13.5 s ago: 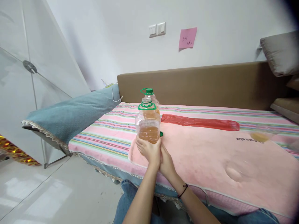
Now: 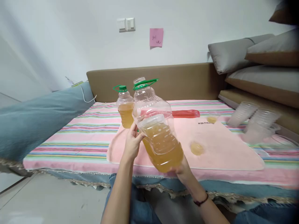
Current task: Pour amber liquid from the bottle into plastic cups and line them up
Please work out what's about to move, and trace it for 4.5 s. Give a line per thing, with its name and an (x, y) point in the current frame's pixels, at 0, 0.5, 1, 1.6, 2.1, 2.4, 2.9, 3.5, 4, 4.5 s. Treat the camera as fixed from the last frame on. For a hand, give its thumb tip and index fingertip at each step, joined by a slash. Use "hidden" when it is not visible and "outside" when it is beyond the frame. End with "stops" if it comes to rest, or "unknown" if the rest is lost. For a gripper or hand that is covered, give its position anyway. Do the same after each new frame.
uncapped plastic bottle of amber liquid: (156, 129) (134, 125) (130, 126) (130, 122) stops
clear plastic cup: (198, 147) (198, 147) (198, 147) (198, 147) (196, 140) (212, 125) (221, 118) (219, 117) (222, 122) (222, 122)
clear plastic cup: hidden hidden hidden hidden hidden hidden hidden hidden (295, 140) (290, 145)
left hand: (146, 131)/(142, 117) (129, 128)/(125, 115) (123, 131)/(121, 119) (175, 138)/(176, 133) (203, 144)/(192, 132) (218, 130)/(211, 122) (228, 122)/(221, 116) (225, 121)/(220, 116) (220, 125)/(216, 120) (192, 130)/(191, 125)
right hand: (170, 169)/(169, 141) (135, 151)/(135, 132) (140, 148)/(143, 127) (221, 140)/(218, 137) (219, 151)/(220, 149) (220, 153)/(220, 150) (219, 153)/(219, 148) (217, 152)/(217, 148) (275, 137)/outside (277, 138)/outside

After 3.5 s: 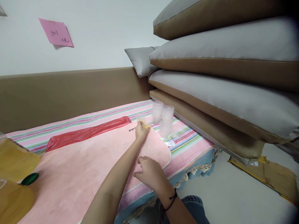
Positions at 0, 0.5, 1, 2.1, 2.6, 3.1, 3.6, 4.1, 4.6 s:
uncapped plastic bottle of amber liquid: (10, 200) (10, 200) (10, 200) outside outside outside (11, 210) (14, 206) (9, 192)
clear plastic cup: hidden (183, 136) (183, 139) (118, 177) (114, 182) stops
left hand: (150, 128)/(144, 124) (141, 137)/(138, 133) (95, 167)/(95, 159) outside outside unknown
right hand: (136, 174)/(138, 167) (174, 136)/(189, 128) (177, 135)/(196, 129) (118, 186)/(130, 150) outside/(99, 180) outside/(57, 202) outside/(42, 205) outside/(43, 207) outside/(49, 196)

